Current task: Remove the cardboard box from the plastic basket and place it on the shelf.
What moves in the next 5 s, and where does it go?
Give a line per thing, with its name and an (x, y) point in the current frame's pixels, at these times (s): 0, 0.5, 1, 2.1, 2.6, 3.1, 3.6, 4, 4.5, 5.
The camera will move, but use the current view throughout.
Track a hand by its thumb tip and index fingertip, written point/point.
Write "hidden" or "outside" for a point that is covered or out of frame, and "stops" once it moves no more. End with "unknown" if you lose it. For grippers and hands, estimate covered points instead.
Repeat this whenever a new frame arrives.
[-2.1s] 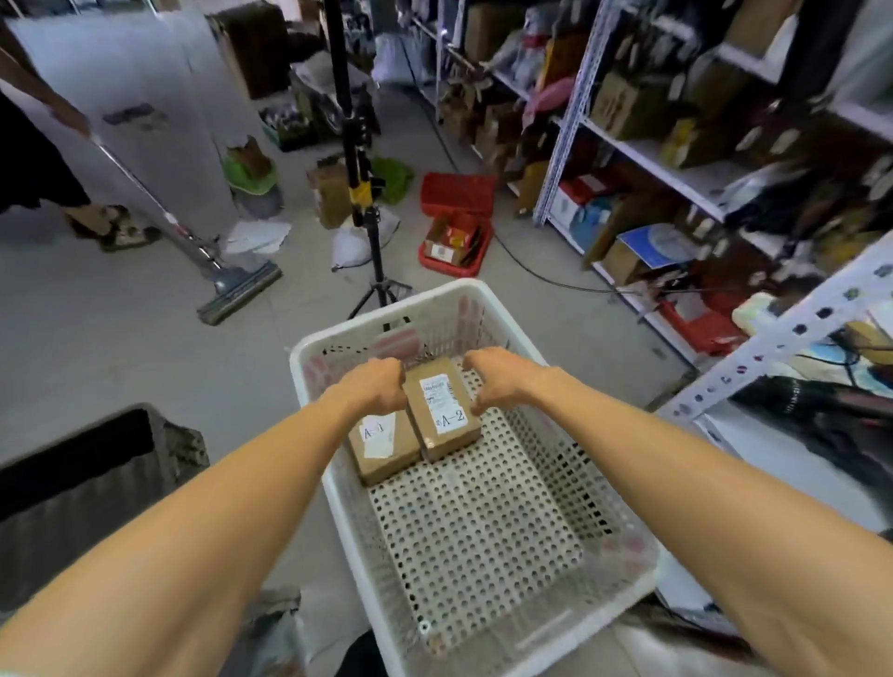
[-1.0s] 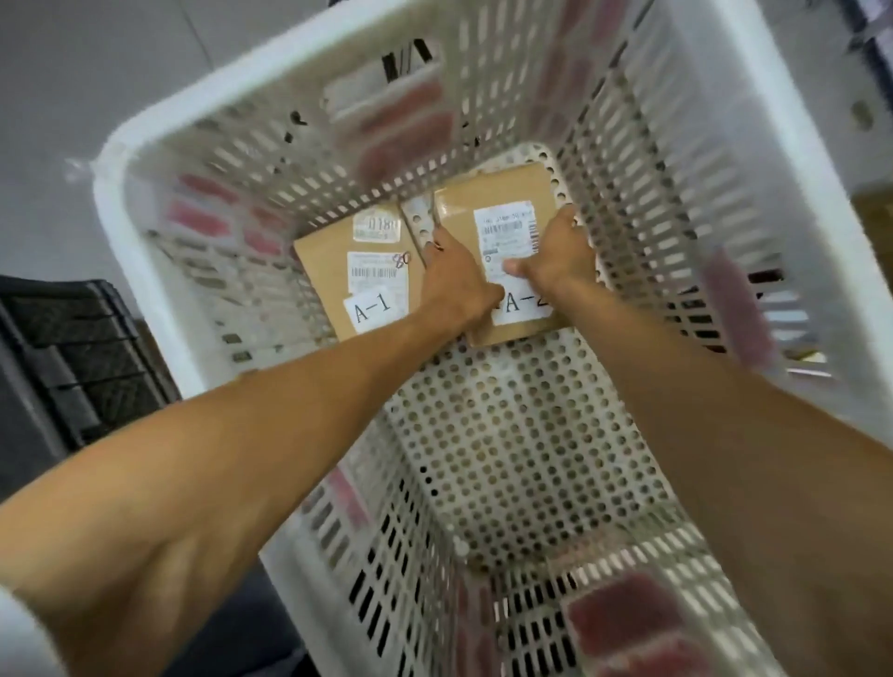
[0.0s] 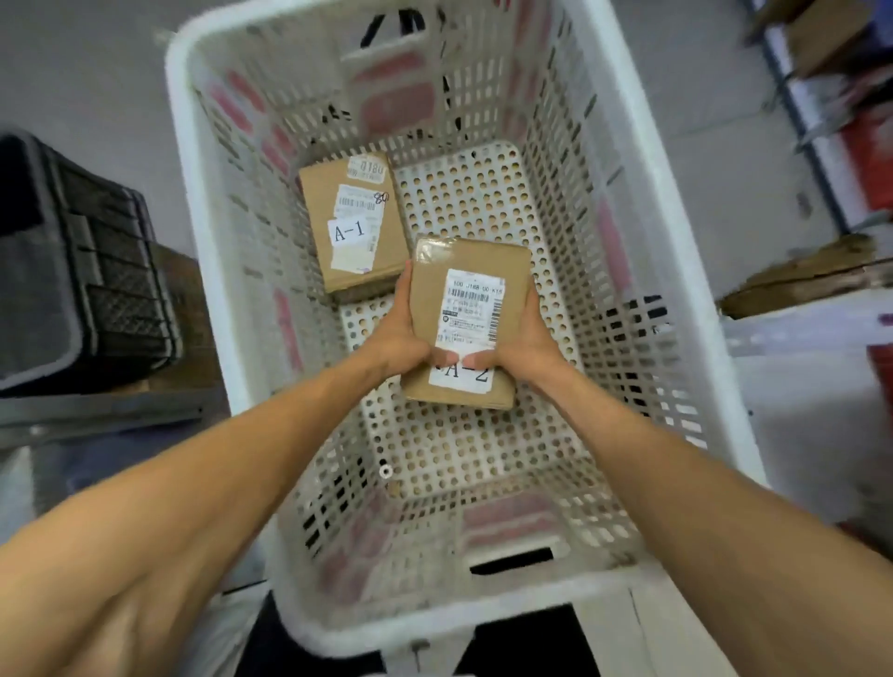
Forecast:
cardboard box with upright A-2 shipping label: (466, 321) (528, 115) hidden hidden hidden hidden hidden hidden hidden hidden
left hand: (455, 363)/(404, 265) (480, 314)/outside unknown
right hand: (461, 371)/(517, 284) (509, 290)/outside unknown

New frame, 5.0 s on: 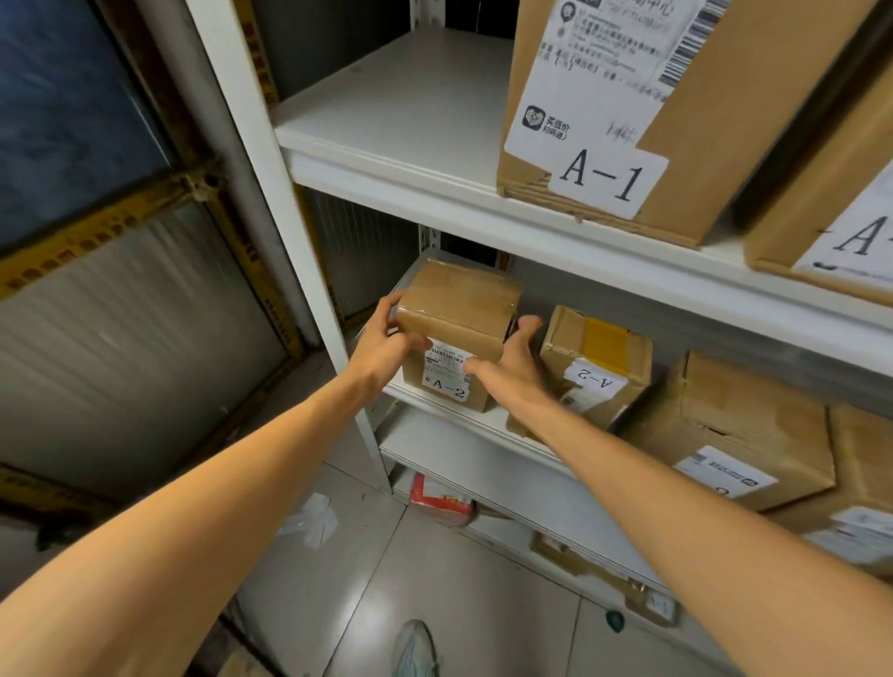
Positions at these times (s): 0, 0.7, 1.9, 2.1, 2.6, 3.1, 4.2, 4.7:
cardboard box with upright A-2 shipping label: (453, 331) (487, 352) hidden hidden hidden hidden hidden hidden
left hand: (426, 348)/(414, 296) (401, 475)/(364, 419) unknown
right hand: (464, 366)/(509, 316) (453, 429)/(448, 366) unknown

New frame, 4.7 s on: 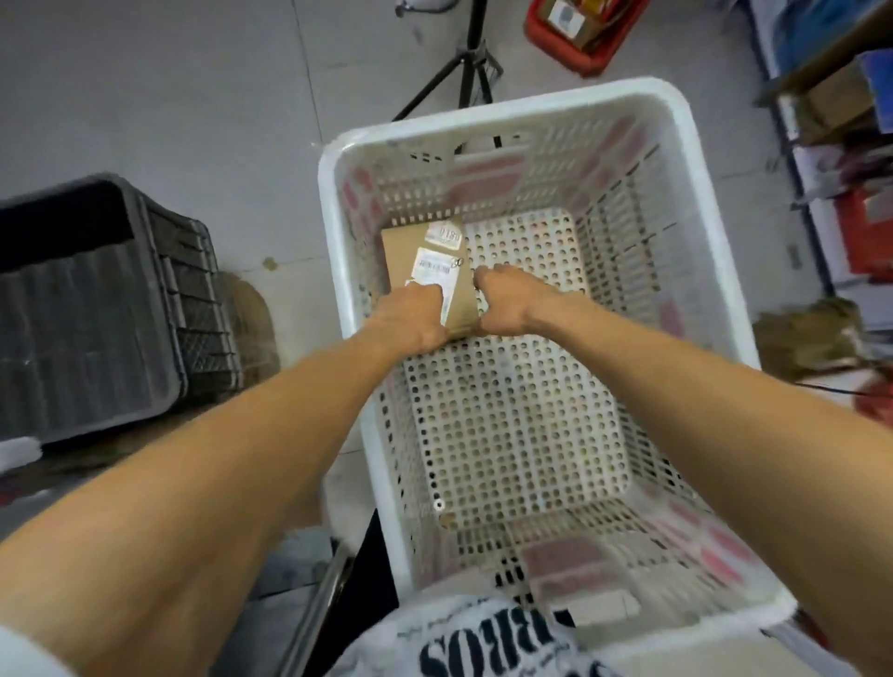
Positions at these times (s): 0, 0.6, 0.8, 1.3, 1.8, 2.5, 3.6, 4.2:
A-1 cardboard box marked 80: (430, 272) (427, 267) (452, 284) (518, 348) (529, 329) outside hidden hidden
left hand: (443, 327)/(436, 303) (443, 307)/(429, 289) (443, 319)/(421, 284) (513, 376)/(472, 318) (537, 374)/(471, 297) unknown
right hand: (475, 321)/(472, 280) (437, 297)/(465, 274) (454, 307)/(482, 283) (512, 370)/(548, 338) (530, 375)/(564, 300) unknown

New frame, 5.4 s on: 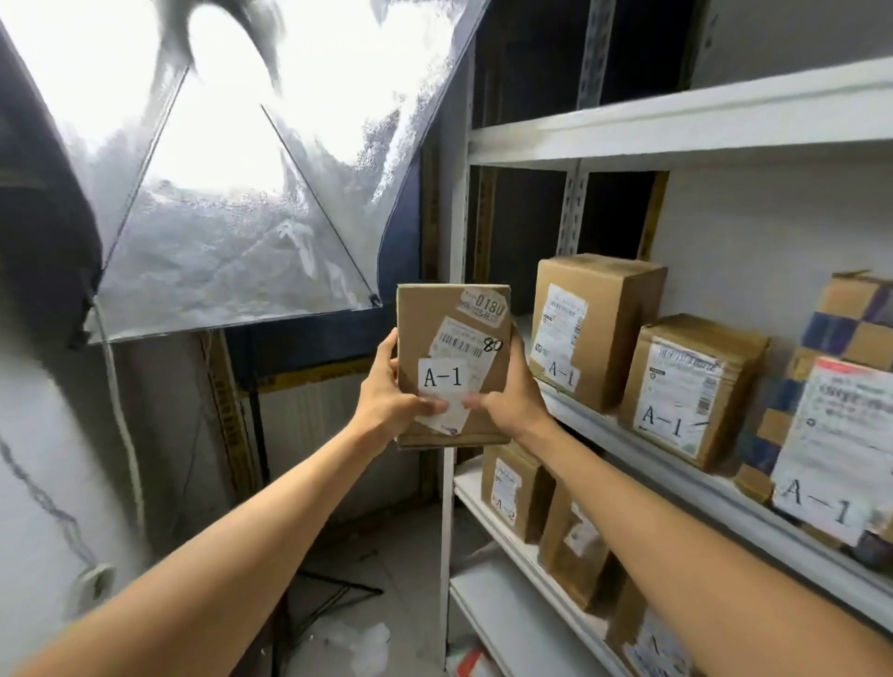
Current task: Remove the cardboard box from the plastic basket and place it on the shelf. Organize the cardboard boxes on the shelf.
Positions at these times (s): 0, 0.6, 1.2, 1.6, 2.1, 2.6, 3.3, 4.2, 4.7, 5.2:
A-1 cardboard box marked 80: (452, 364) (472, 305) (510, 298) (511, 291) (499, 304) stops
left hand: (447, 405)/(409, 329) (459, 326)/(438, 278) (477, 321)/(465, 276) (478, 321)/(468, 289) (481, 369)/(494, 347) (585, 536)/(599, 512) unknown
right hand: (457, 399)/(502, 323) (474, 318)/(518, 271) (490, 320)/(538, 278) (475, 326)/(534, 287) (495, 401)/(510, 370) (629, 600)/(649, 569) unknown

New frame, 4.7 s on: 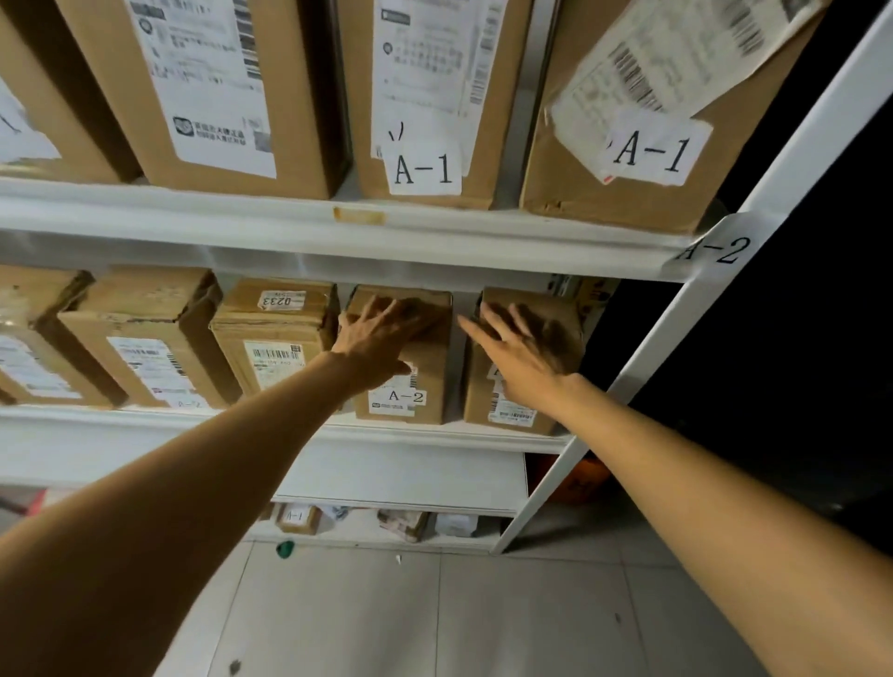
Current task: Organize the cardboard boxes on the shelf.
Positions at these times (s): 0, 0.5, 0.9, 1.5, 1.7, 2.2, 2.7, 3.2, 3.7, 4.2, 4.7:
A-2 cardboard box with clear tape: (38, 342) (38, 342) (38, 342) (38, 342) (38, 342) (38, 342) (38, 342) (17, 337) (30, 333) (39, 333) (49, 339)
brown A-2 cardboard box with loose flap: (151, 339) (151, 339) (151, 339) (163, 340) (168, 338) (208, 339) (199, 340) (192, 326) stops
A-2 cardboard box with 0233 sticker: (276, 339) (276, 339) (276, 339) (281, 347) (284, 346) (312, 351) (309, 349) (306, 342) stops
brown A-2 cardboard box: (400, 356) (428, 356) (428, 354) (447, 355) stops
left hand: (409, 368)/(434, 304) (442, 357)/(466, 305) (422, 368)/(442, 296) (123, 337)/(139, 273) (129, 346)/(151, 282) (159, 332)/(188, 284) (129, 356)/(158, 275) outside outside outside outside
right hand: (515, 371)/(465, 313) (543, 370)/(492, 316) (501, 375)/(477, 312) (280, 345)/(236, 293) (269, 348)/(202, 288) (299, 347)/(252, 287) (243, 353)/(218, 284) outside (21, 337)/outside (58, 335)/outside (78, 346)/outside

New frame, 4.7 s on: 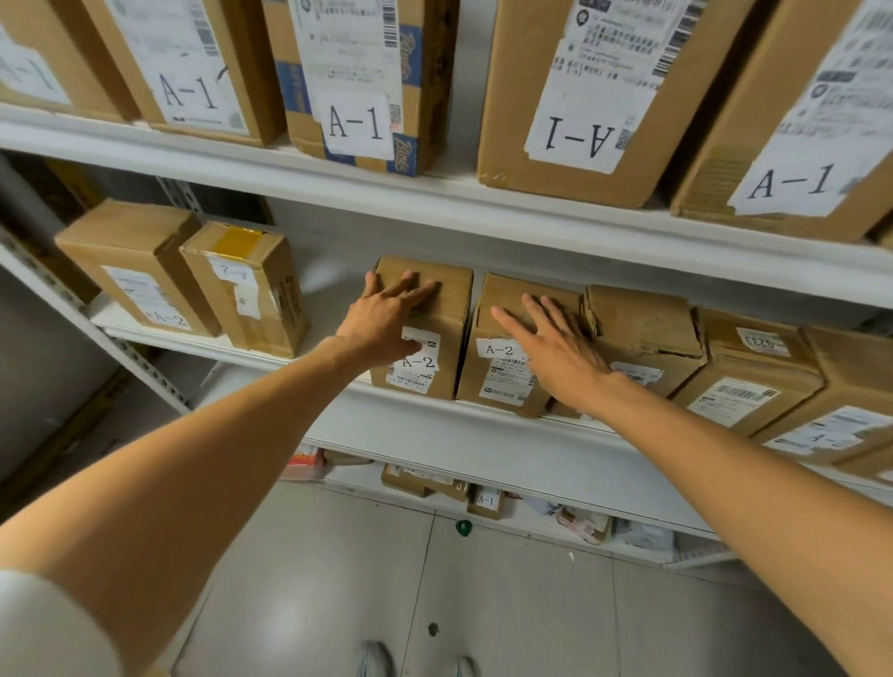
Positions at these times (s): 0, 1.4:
brown A-2 cardboard box: (421, 328) (383, 300)
A-2 cardboard box with clear tape: (519, 346) (452, 315)
left hand: (420, 344)/(432, 274) (143, 242)/(143, 220)
right hand: (554, 357)/(496, 298) (259, 276)/(222, 223)

